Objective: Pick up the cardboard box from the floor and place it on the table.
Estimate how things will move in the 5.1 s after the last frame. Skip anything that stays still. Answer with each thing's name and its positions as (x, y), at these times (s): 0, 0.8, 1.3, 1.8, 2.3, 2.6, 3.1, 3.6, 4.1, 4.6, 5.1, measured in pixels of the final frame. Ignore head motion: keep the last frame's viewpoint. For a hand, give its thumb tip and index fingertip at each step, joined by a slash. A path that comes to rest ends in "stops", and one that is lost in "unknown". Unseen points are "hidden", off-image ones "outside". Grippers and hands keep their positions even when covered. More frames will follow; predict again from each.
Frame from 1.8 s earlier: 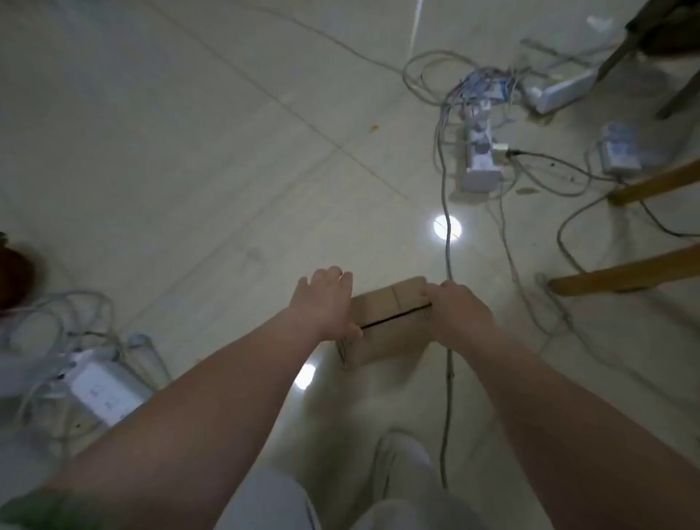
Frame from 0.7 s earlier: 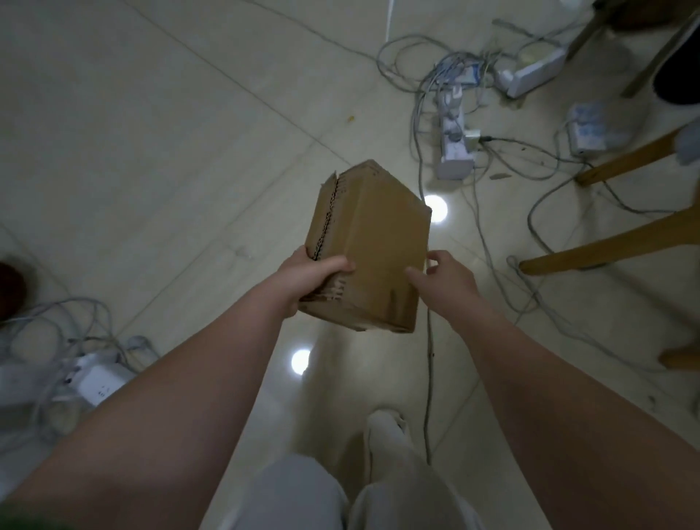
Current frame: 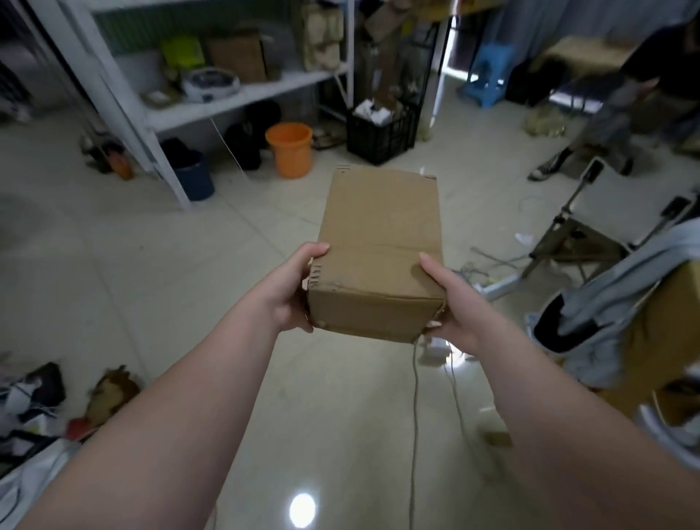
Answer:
brown cardboard box with torn label: (378, 251) (368, 124) (334, 24) (347, 23) (380, 3) outside outside outside outside outside outside
left hand: (332, 244)/(337, 269) (311, 79)/(325, 100) outside (334, 24)/outside outside outside outside outside outside outside outside
right hand: (413, 256)/(401, 271) (426, 88)/(397, 139) (371, 29)/(354, 62) (381, 29)/(374, 41) (407, 20)/(400, 26) (419, 0)/(415, 17) outside outside outside outside outside

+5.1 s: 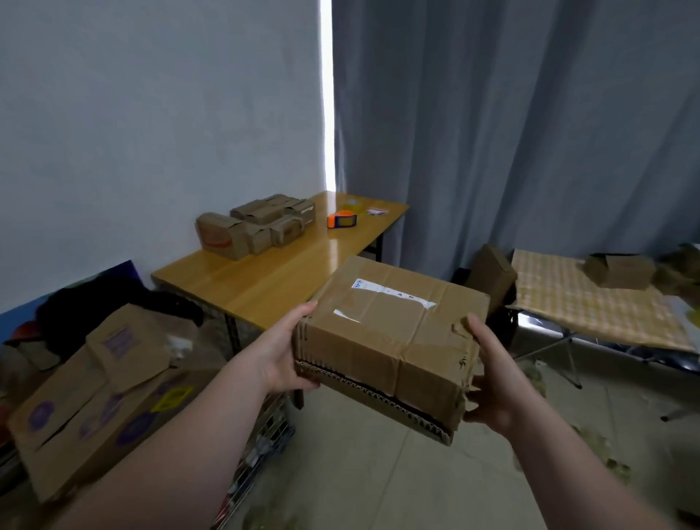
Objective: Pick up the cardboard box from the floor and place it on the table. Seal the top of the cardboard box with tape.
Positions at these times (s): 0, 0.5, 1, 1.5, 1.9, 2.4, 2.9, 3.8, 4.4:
brown cardboard box with torn label: (392, 345) (419, 248) (409, 215) (383, 200) (367, 201) (343, 210) (336, 206) stops
orange and blue tape dispenser: (342, 220) (342, 220) (342, 220) (342, 220) (342, 220) (342, 220) (344, 216) (343, 225) (327, 183)
left hand: (323, 305)/(333, 330) (375, 237)/(379, 256) (368, 206)/(364, 241) (348, 197)/(359, 217) (342, 206)/(347, 220) (326, 217)/(326, 225) (340, 210)/(318, 206) (343, 216)/(320, 203) (337, 220)/(317, 204)
right hand: (460, 321)/(448, 343) (467, 226)/(449, 244) (437, 202)/(432, 206) (401, 187)/(394, 195) (374, 192)/(371, 200) (350, 203)/(347, 208) (343, 206)/(342, 211) (345, 217)/(345, 215) (336, 167)/(325, 164)

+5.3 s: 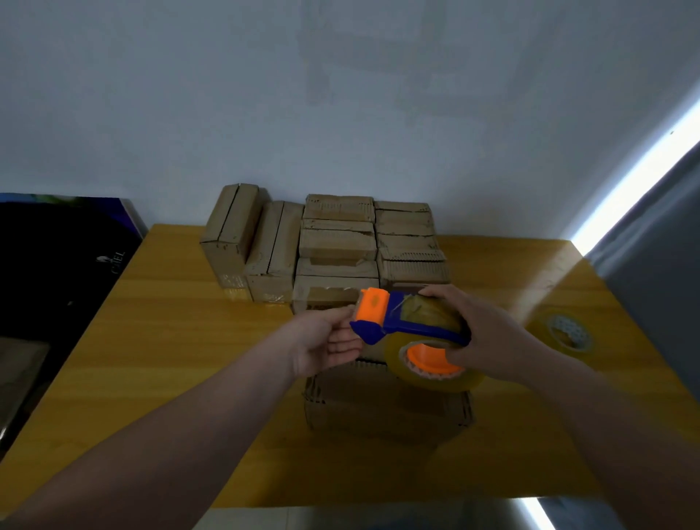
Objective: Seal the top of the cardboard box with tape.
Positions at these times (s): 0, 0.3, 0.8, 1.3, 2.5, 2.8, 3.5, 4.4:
brown cardboard box with torn label: (385, 391) (385, 391) (385, 391) (385, 391) (385, 385) (364, 380) (369, 379) (350, 362)
orange and blue tape dispenser: (418, 333) (409, 334) (414, 340) (423, 341) (409, 336) (401, 339) (425, 342) (441, 359)
left hand: (355, 312)/(365, 327) (339, 326)/(346, 324) (273, 339)/(276, 349) (310, 348)/(311, 362) (346, 401)/(362, 313) (324, 393)/(347, 310) (354, 398)/(375, 314) (326, 386)/(367, 306)
right hand: (434, 352)/(413, 290) (426, 350)/(398, 290) (429, 352)/(394, 302) (442, 359)/(412, 301) (422, 356)/(402, 298) (420, 359)/(390, 298) (441, 359)/(417, 299) (451, 388)/(440, 321)

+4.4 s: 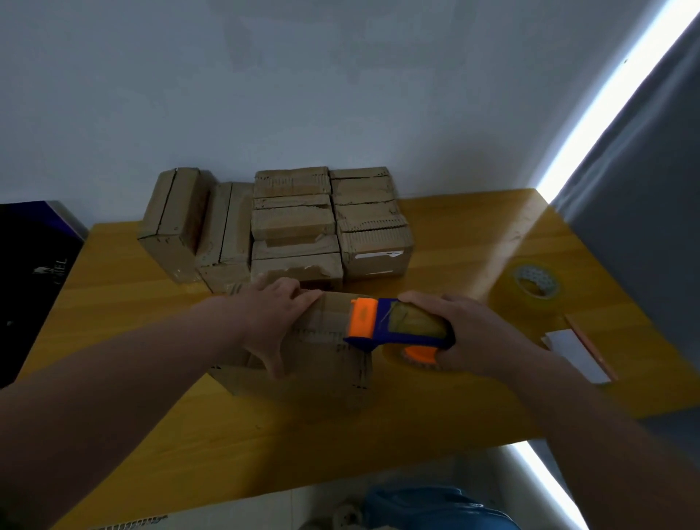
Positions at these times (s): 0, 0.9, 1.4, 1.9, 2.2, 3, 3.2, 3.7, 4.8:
brown cardboard box with torn label: (301, 348) (308, 344) (297, 344) (286, 343) (281, 338) (272, 336) stops
orange and blue tape dispenser: (405, 328) (424, 336) (415, 324) (417, 329) (412, 340) (426, 365) (431, 367) (444, 373) (396, 383)
left hand: (287, 373)/(324, 284) (319, 378)/(346, 290) (301, 346)/(252, 282) (376, 369)/(326, 300) (366, 371)/(359, 304) (332, 381)/(341, 312) (335, 382)/(342, 313) (335, 385)/(344, 314) (327, 334)/(318, 289)
right hand: (414, 357)/(396, 291) (430, 353)/(407, 299) (421, 320)/(384, 285) (419, 331)/(389, 290) (414, 350)/(391, 299) (440, 389)/(415, 320) (448, 398)/(418, 322) (459, 401)/(427, 327) (373, 375)/(370, 344)

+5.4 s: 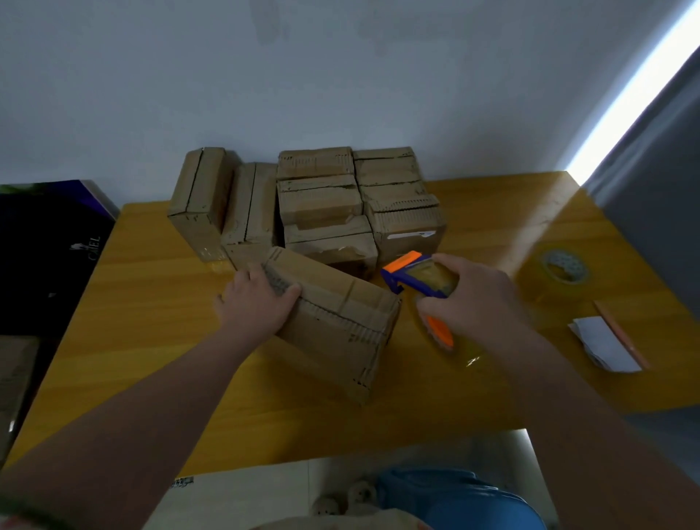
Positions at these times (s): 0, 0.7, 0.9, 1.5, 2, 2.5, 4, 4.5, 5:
brown cardboard box with torn label: (323, 319) (393, 327) (399, 334) (417, 294) (410, 295) (410, 295) (410, 295) (415, 289) (421, 294)
orange and blue tape dispenser: (432, 297) (484, 338) (499, 361) (531, 309) (492, 319) (512, 353) (468, 353) (474, 360) (527, 392)
left hand: (297, 280)/(254, 263) (390, 295)/(365, 242) (416, 373)/(418, 282) (394, 324)/(430, 295) (415, 279)/(420, 292) (356, 281)/(357, 287) (352, 309)/(355, 283) (391, 362)/(407, 295) (393, 360)/(410, 293)
right hand: (420, 296)/(429, 248) (472, 334)/(485, 286) (485, 352)/(499, 303) (523, 328)/(559, 261) (496, 368)/(505, 272) (517, 386)/(514, 300) (467, 387)/(470, 318) (471, 394)/(474, 319) (520, 430)/(519, 350)

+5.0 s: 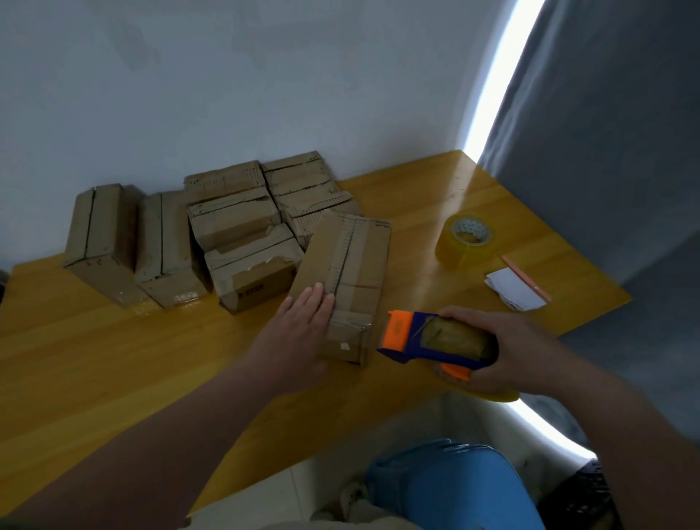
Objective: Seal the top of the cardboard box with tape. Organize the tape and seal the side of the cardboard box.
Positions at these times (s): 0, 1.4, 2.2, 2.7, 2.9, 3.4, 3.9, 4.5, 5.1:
brown cardboard box with torn label: (345, 284) (340, 282) (335, 277) (335, 285) (333, 284) (333, 283) (337, 285) (333, 285) (373, 269)
orange and blue tape dispenser: (443, 345) (453, 362) (414, 369) (413, 387) (421, 320) (422, 323) (436, 318) (452, 317) (452, 317)
left hand: (331, 352)/(332, 286) (358, 360)/(368, 298) (327, 338)/(362, 290) (317, 334)/(364, 290) (320, 333)/(355, 288) (311, 324)/(329, 286) (292, 320)/(334, 284) (295, 298)/(299, 273) (352, 255)/(341, 223)
right hand: (444, 380)/(430, 311) (455, 393)/(435, 318) (408, 360)/(388, 323) (396, 374)/(388, 347) (400, 324)/(420, 288) (419, 342)/(424, 298) (438, 329)/(439, 303) (342, 283)/(342, 255) (368, 239)/(362, 216)

